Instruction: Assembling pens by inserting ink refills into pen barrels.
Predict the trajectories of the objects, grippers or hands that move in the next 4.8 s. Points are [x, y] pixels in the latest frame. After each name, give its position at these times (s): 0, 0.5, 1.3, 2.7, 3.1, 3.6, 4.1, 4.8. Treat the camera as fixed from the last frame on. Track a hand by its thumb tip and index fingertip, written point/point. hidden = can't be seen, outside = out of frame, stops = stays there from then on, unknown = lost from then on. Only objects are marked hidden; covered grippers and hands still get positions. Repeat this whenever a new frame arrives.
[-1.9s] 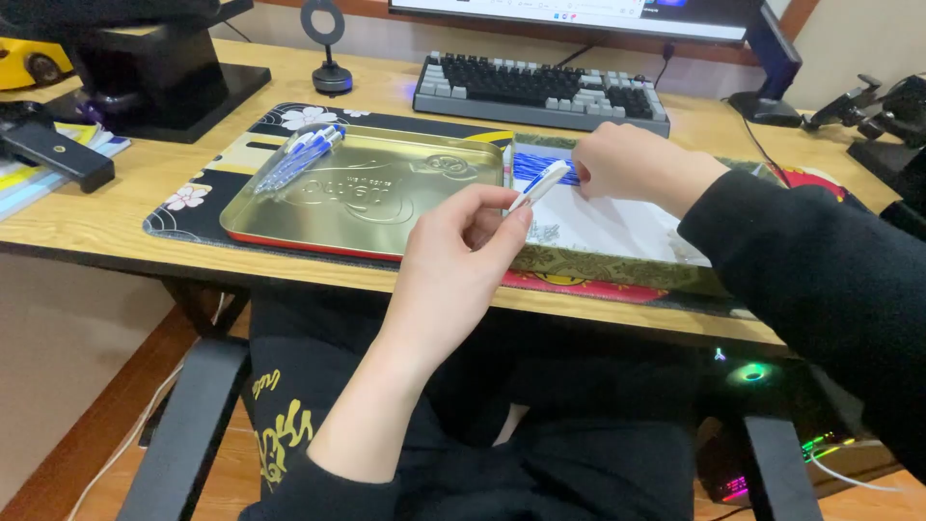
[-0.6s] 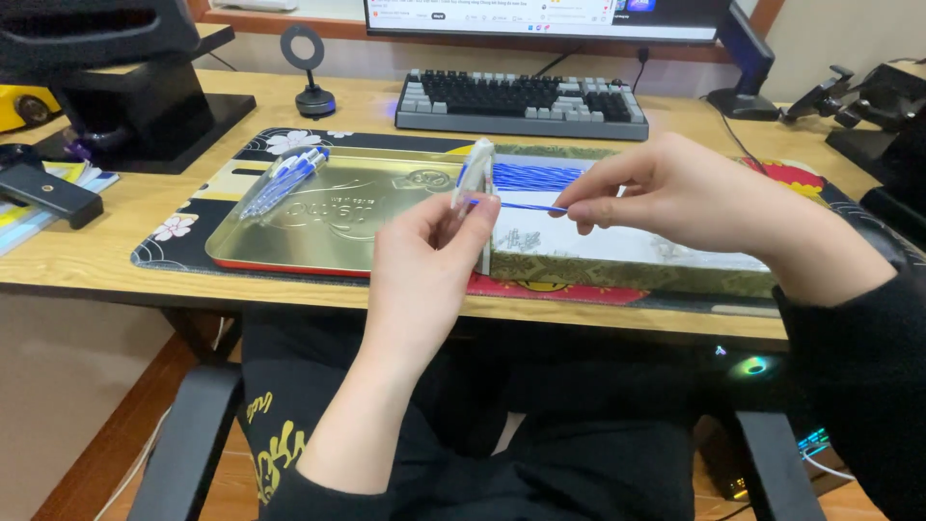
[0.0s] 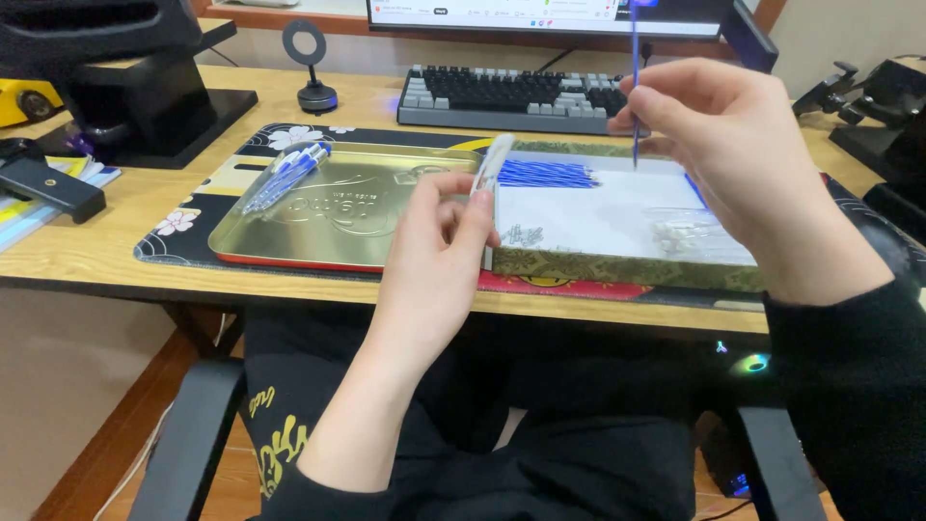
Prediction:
clear pen barrel with white clip: [486, 175] [519, 189] [570, 185] [572, 189] [566, 187] [604, 187] stops
thin blue ink refill: [635, 80] [653, 77] [611, 148] hidden hidden hidden hidden hidden
blue pen plunger: hidden hidden hidden hidden [732, 144] [697, 131] [674, 136] [652, 158]
left hand: [483, 195]/[483, 189] [511, 211]/[512, 203] [545, 203]/[552, 201] [558, 209]/[565, 205] [551, 203]/[558, 199] [583, 203]/[590, 188] [579, 201]/[587, 188] [572, 207]/[580, 190]
right hand: [635, 96]/[620, 92] [636, 88]/[637, 82] [606, 168]/[590, 166] [703, 181]/[706, 181] [720, 117]/[722, 121] [746, 95]/[737, 103] [716, 101]/[712, 105] [671, 142]/[676, 151]

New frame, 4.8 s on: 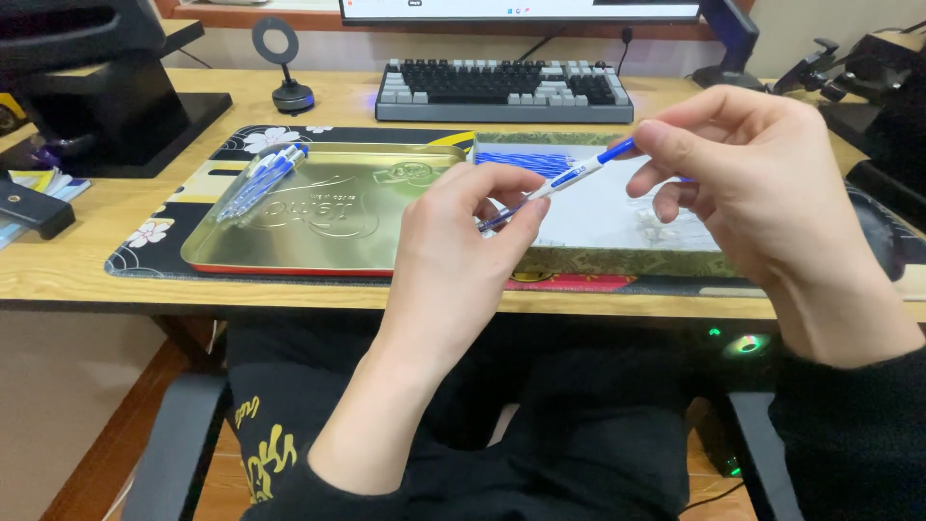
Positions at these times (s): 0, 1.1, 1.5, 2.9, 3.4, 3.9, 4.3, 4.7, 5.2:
clear pen barrel with white clip: [546, 190] [524, 197] [520, 206] [259, 197] stops
blue pen plunger: [618, 149] [569, 170] [558, 182] hidden hidden hidden hidden hidden hidden
clear pen barrel with white clip: hidden hidden hidden hidden hidden hidden hidden [711, 207] [667, 109]
left hand: [537, 204]/[545, 187] [506, 211]/[517, 200] [504, 215]/[517, 201] [286, 12]/[272, 22] [282, 23]/[283, 54] [308, 59]/[326, 118] [409, 163]/[414, 199] [409, 172]/[416, 208] [469, 164]/[482, 190]
right hand: [636, 133]/[642, 141] [597, 188]/[582, 155] [578, 213]/[552, 185] unknown

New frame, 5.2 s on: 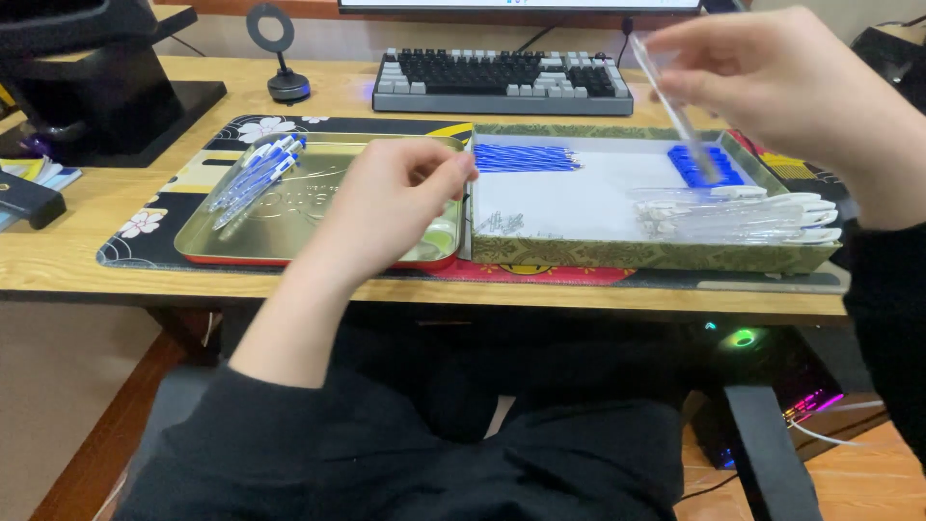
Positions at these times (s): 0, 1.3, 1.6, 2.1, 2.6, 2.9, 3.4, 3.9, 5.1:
clear pen barrel with white clip: [670, 104] [428, 138] [457, 200] [485, 218] [487, 219] [484, 217] [457, 217] [448, 210] [452, 185]
thin blue ink refill: hidden hidden hidden hidden hidden hidden hidden [561, 187] [570, 76]
left hand: [468, 159]/[481, 185] [455, 156]/[433, 144] [486, 206]/[465, 196] [518, 220]/[495, 211] [520, 222]/[497, 213] [519, 220]/[494, 210] [492, 214]/[471, 211] [474, 212]/[462, 202] [456, 205]/[450, 182]
right hand: [659, 88]/[650, 72] [581, 142]/[559, 132] [595, 150]/[584, 141] [553, 184]/[543, 175] [545, 188]/[537, 179] [534, 188]/[518, 180] [535, 174]/[537, 181] [548, 195]/[555, 189] [573, 89]/[559, 75]

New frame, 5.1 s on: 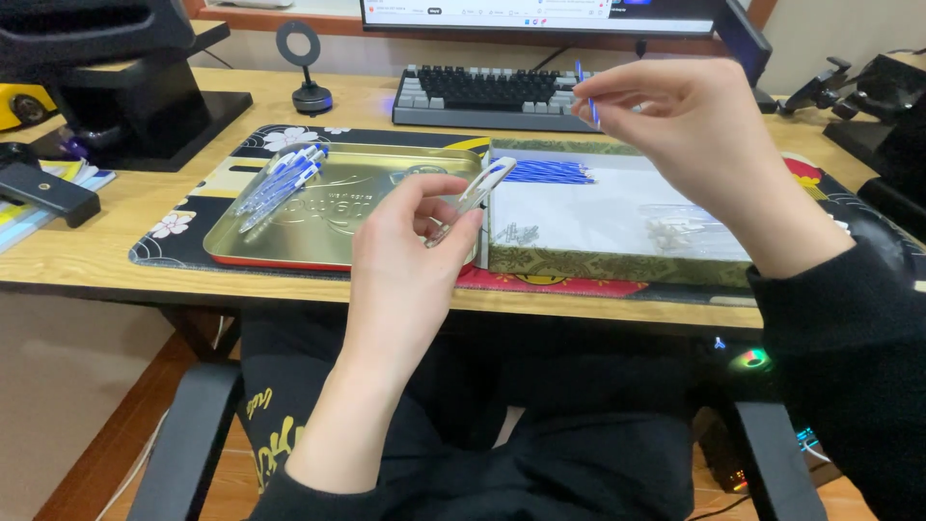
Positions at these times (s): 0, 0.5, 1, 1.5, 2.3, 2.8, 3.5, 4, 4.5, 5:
clear pen barrel with white clip: [472, 195] [474, 190] [478, 188] [484, 193] [485, 199] [488, 199] [510, 197] [535, 214] [537, 219] [531, 221]
thin blue ink refill: [587, 95] [638, 88] [648, 65] [608, 73] hidden hidden hidden hidden hidden hidden
blue pen plunger: hidden hidden hidden hidden hidden hidden [616, 189] [595, 211] [623, 143] [609, 157]
left hand: [475, 214]/[470, 193] [475, 208]/[475, 192] [483, 201]/[480, 185] [490, 206]/[487, 182] [490, 213]/[487, 191] [492, 212]/[489, 193] [534, 213]/[531, 208] [558, 216]/[561, 226] [549, 225]/[571, 185] [543, 225]/[573, 181]
right hand: [590, 108]/[577, 94] [632, 71]/[614, 58] [644, 59]/[624, 58] [603, 72]/[599, 62] [711, 187]/[712, 183] [725, 192]/[732, 202] [642, 190]/[627, 189] [594, 236]/[580, 226] [610, 158]/[618, 132] [591, 170]/[588, 166]

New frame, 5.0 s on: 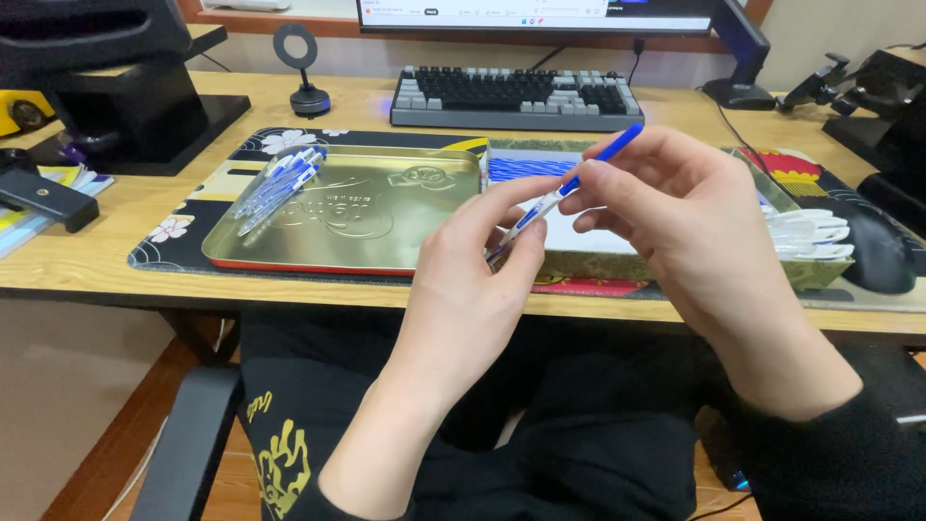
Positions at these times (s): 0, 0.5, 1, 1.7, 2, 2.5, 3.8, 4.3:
clear pen barrel with white clip: [524, 224] [508, 241] [504, 243] [520, 251] [536, 251] [540, 244] [535, 238] [535, 226]
blue pen plunger: [600, 159] [586, 174] [571, 195] [578, 212] [584, 224] [575, 226] [572, 213] [570, 204]
left hand: [535, 228]/[565, 184] [555, 210]/[561, 209] [547, 217]/[550, 223] [562, 231]/[563, 238] [575, 237]/[576, 236] [575, 236]/[574, 233] [546, 246]/[550, 225] [542, 236]/[545, 213]
right hand: [583, 173]/[580, 168] [570, 192]/[560, 194] [592, 174]/[577, 181] [594, 206]/[578, 194] [604, 220]/[597, 220] [594, 226]/[571, 236] [617, 215]/[578, 203] [614, 223]/[576, 202]

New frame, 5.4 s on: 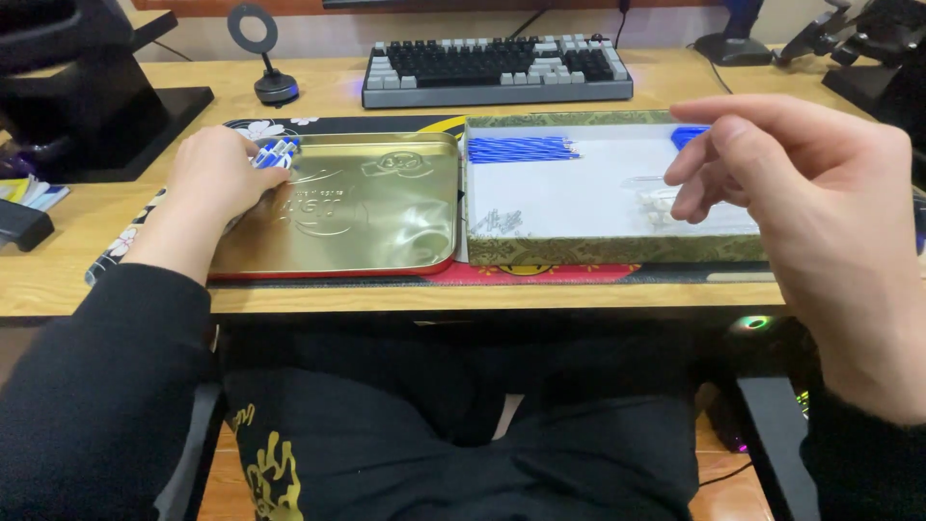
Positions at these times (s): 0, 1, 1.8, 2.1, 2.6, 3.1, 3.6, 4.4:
clear pen barrel with white clip: hidden [698, 186] [697, 186] [702, 170] [545, 80] [356, 128] [387, 166] [452, 153]
small metal spring: hidden hidden hidden hidden hidden hidden [495, 198] [497, 172]
left hand: [292, 169]/[255, 177] [291, 146]/[254, 135] [283, 123]/[270, 124] [312, 114]/[300, 110] [524, 73]/[534, 69] [350, 92]/[350, 126] [398, 123]/[396, 138] [467, 172]/[463, 174]
right hand: [721, 124]/[672, 117] [724, 185]/[729, 193] [722, 184]/[728, 193] [721, 158]/[726, 163] [582, 90]/[564, 84] [519, 213]/[510, 215] [502, 188]/[505, 199] [500, 176]/[504, 171]

